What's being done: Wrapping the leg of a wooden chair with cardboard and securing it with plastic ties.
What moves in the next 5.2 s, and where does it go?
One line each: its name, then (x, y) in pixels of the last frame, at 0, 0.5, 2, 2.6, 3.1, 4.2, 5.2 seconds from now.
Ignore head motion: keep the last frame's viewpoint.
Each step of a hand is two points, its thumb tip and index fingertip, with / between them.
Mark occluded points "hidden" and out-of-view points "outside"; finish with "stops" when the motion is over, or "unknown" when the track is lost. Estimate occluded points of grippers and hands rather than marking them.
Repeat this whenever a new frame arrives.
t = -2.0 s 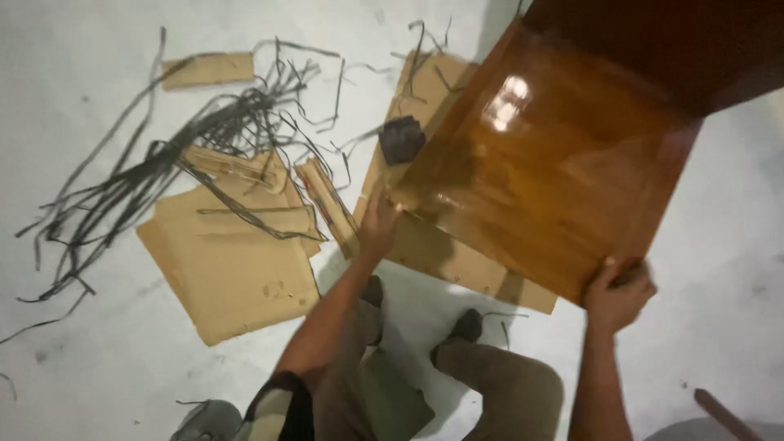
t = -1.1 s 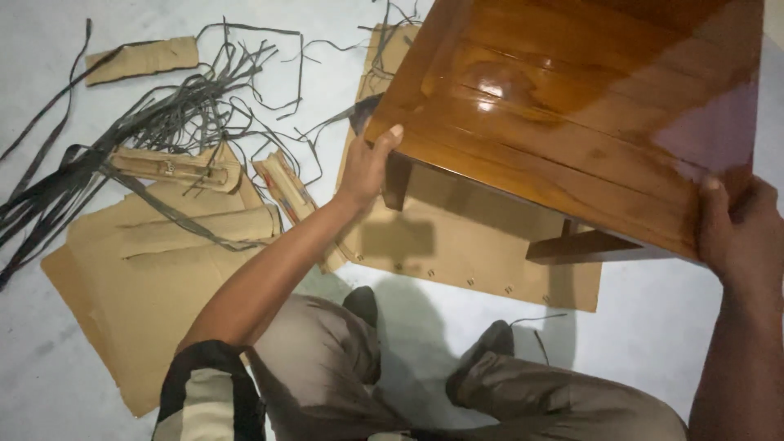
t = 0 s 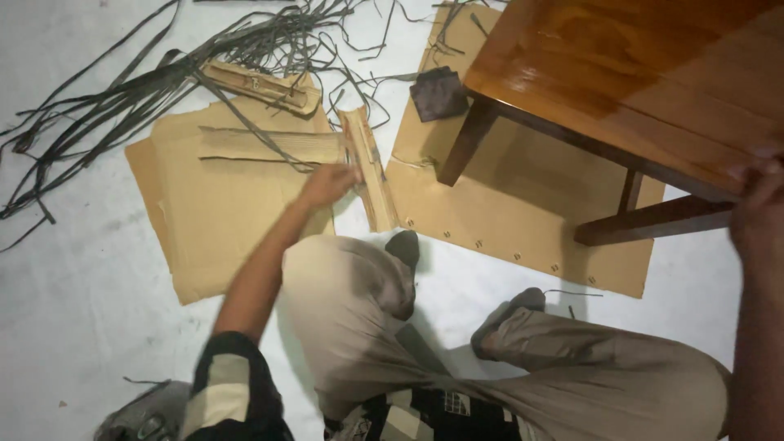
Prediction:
wooden chair: (637, 92) (638, 96) (666, 86) (695, 98) stops
wide folded cardboard strip: (369, 169) (361, 173) (387, 163) (388, 183) (379, 178) (531, 216) (522, 202)
left hand: (361, 175)/(360, 176) (386, 233)/(385, 224) (381, 192)/(384, 184) (413, 147)/(410, 136) (378, 132)/(382, 125) (552, 210)/(560, 177) (455, 219)/(449, 204)
right hand: (769, 163)/(755, 167) (623, 162)/(631, 117) (707, 191)/(761, 147) (491, 196)/(499, 171) (453, 198)/(453, 177) (543, 208)/(560, 198) (512, 229)/(552, 236)

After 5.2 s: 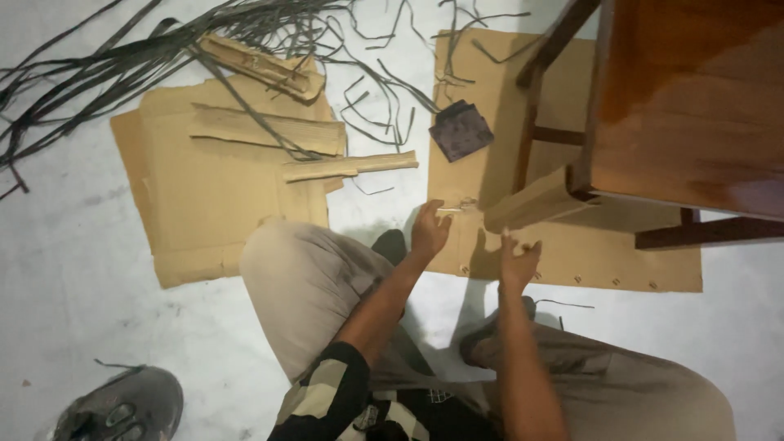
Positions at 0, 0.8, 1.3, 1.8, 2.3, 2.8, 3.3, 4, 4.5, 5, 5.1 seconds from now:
wide folded cardboard strip: (535, 203) (535, 203) (535, 203) (535, 203) (535, 203) (535, 203) (552, 198) (558, 194) (555, 191) (546, 189) (546, 186)
narrow folded cardboard strip: (350, 167) (350, 167) (323, 173) (330, 182) stops
short black plastic tie: (355, 104) (355, 104) (355, 104) (351, 130) (394, 182) (485, 205) (578, 251) (613, 231) (591, 222) (567, 206) (564, 203)
left hand: (449, 219)/(444, 204) (400, 200)/(392, 177) (375, 175)/(359, 189) (376, 167)/(380, 159) (411, 187)/(412, 179) (485, 217)/(475, 219) (561, 220)/(535, 164) (571, 212)/(559, 169) (558, 214)/(562, 183) (519, 189)/(533, 159) (527, 161)/(527, 145)
right hand: (504, 233)/(539, 243) (408, 278)/(438, 261) (395, 280)/(427, 265) (390, 282)/(426, 262) (409, 255)/(428, 240) (487, 223)/(487, 219) (566, 255)/(562, 263) (592, 231)/(584, 238) (547, 199)/(566, 201) (547, 203)/(564, 195) (550, 207)/(566, 194)

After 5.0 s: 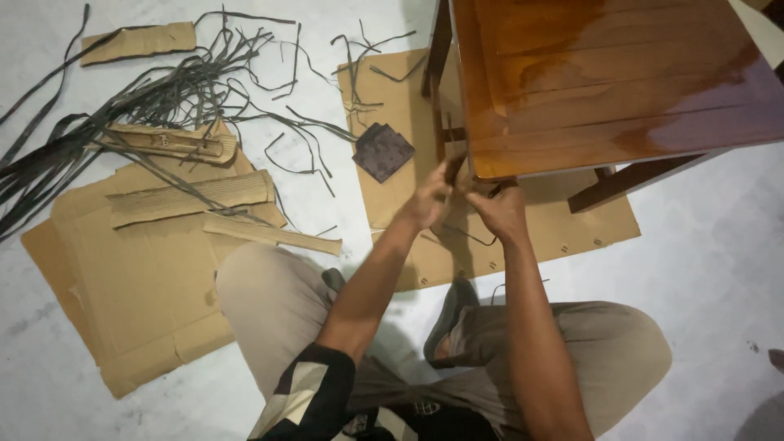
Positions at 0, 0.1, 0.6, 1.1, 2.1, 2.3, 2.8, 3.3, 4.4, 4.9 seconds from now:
wide folded cardboard strip: (466, 186) (465, 184) (473, 192) (481, 197) stops
short black plastic tie: (473, 196) (471, 193) (461, 186) (469, 190) (460, 202) (460, 208) (466, 206) (470, 209) (475, 201) (475, 191)
left hand: (446, 192)/(451, 163) (444, 166)/(443, 152) (453, 172)/(454, 174) (465, 193)/(465, 197) (466, 204)/(464, 203) (466, 206)/(463, 203) (463, 221)/(464, 212) (458, 217)/(458, 213) (473, 193)/(477, 196) (479, 201)/(478, 196)
right hand: (463, 197)/(477, 187) (468, 200)/(480, 185) (469, 193)/(479, 187) (480, 200)/(491, 203) (462, 220)/(455, 219) (451, 235)/(448, 232) (468, 200)/(469, 207) (478, 210)/(475, 208) (485, 206)/(481, 211) (485, 208)/(481, 205)

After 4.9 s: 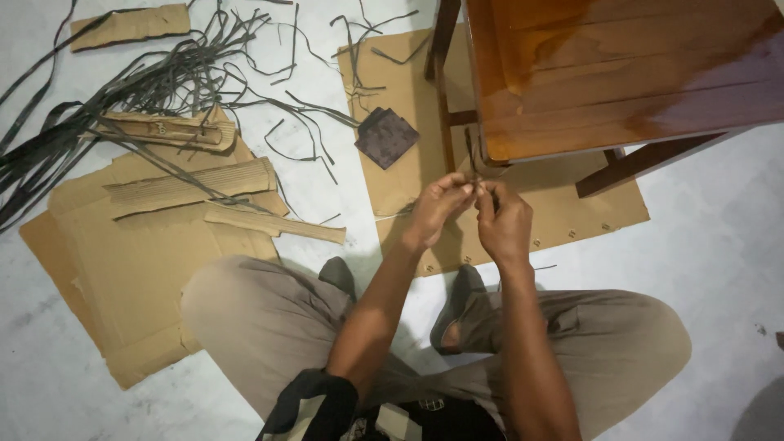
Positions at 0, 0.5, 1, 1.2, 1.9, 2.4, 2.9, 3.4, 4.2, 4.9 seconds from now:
short black plastic tie: (473, 175) (473, 193) (474, 181) stops
left hand: (477, 185)/(476, 181) (459, 200)/(457, 198) (451, 171)/(445, 177) (453, 167)/(452, 169) (449, 192)/(456, 199) (456, 186)/(460, 188) (465, 183)/(463, 182) (462, 184)/(465, 187) (461, 188)/(460, 183) (462, 182)/(463, 178)
right hand: (483, 192)/(479, 190) (475, 208)/(481, 202) (487, 203)/(496, 210) (487, 210)/(489, 215) (482, 200)/(480, 185) (468, 191)/(467, 185) (471, 196)/(470, 189) (482, 191)/(486, 188) (470, 196)/(469, 190) (472, 201)/(476, 196)

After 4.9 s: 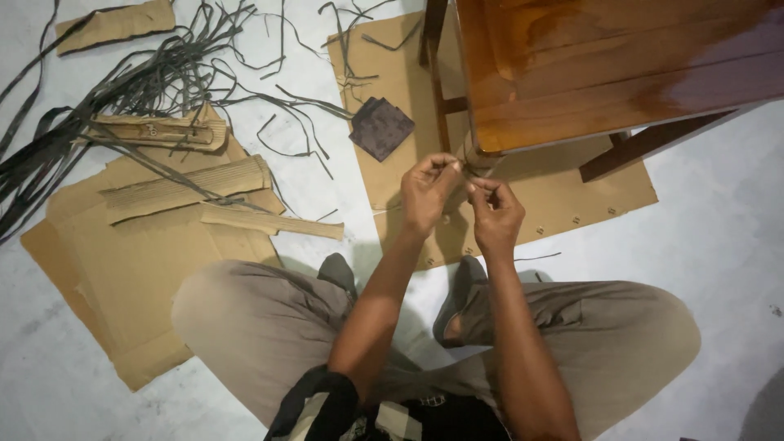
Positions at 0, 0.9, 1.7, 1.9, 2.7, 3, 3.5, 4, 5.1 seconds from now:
short black plastic tie: (323, 216) (323, 216) (323, 216) (323, 216) (306, 205) (348, 219) (427, 195) (511, 183) (508, 205)
left hand: (457, 168)/(457, 164) (468, 174)/(467, 166) (392, 219)/(385, 206) (361, 226)/(355, 214) (366, 220)/(364, 213) (411, 205)/(408, 197) (413, 174)/(410, 162) (490, 172)/(462, 134) (452, 136)/(453, 138)
right hand: (468, 188)/(473, 182) (466, 203)/(467, 203) (405, 239)/(409, 234) (393, 273)/(396, 260) (393, 256)/(394, 246) (407, 210)/(400, 203) (442, 205)/(443, 211) (517, 190)/(516, 203) (513, 149)/(507, 153)

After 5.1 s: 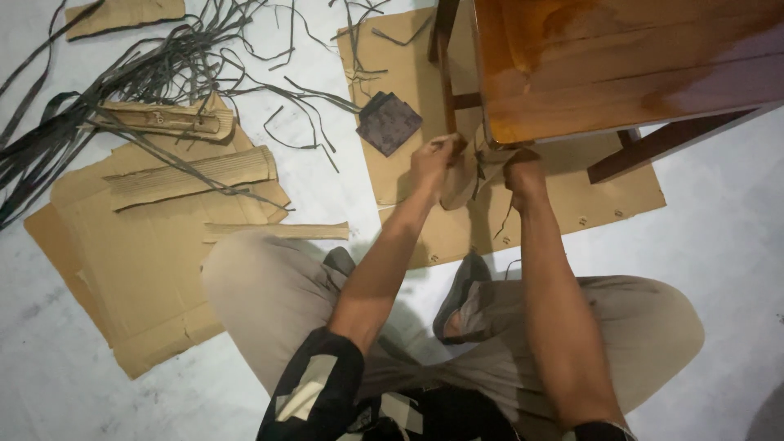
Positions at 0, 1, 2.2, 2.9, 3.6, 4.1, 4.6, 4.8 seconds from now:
short black plastic tie: (506, 208) (466, 201) (463, 205) (453, 195) (456, 186) stops
left hand: (453, 138)/(454, 141) (466, 190)/(464, 187) (463, 207)/(466, 206) (444, 208)/(449, 203) (462, 175)/(466, 181) (460, 182)/(462, 178) (443, 184)/(448, 179) (444, 171)/(443, 170)
right hand: (512, 153)/(507, 157) (469, 204)/(467, 203) (471, 214)/(472, 214) (466, 191)/(464, 187) (463, 190)/(460, 190) (466, 190)/(464, 186) (466, 194)/(471, 188) (478, 190)/(487, 193)

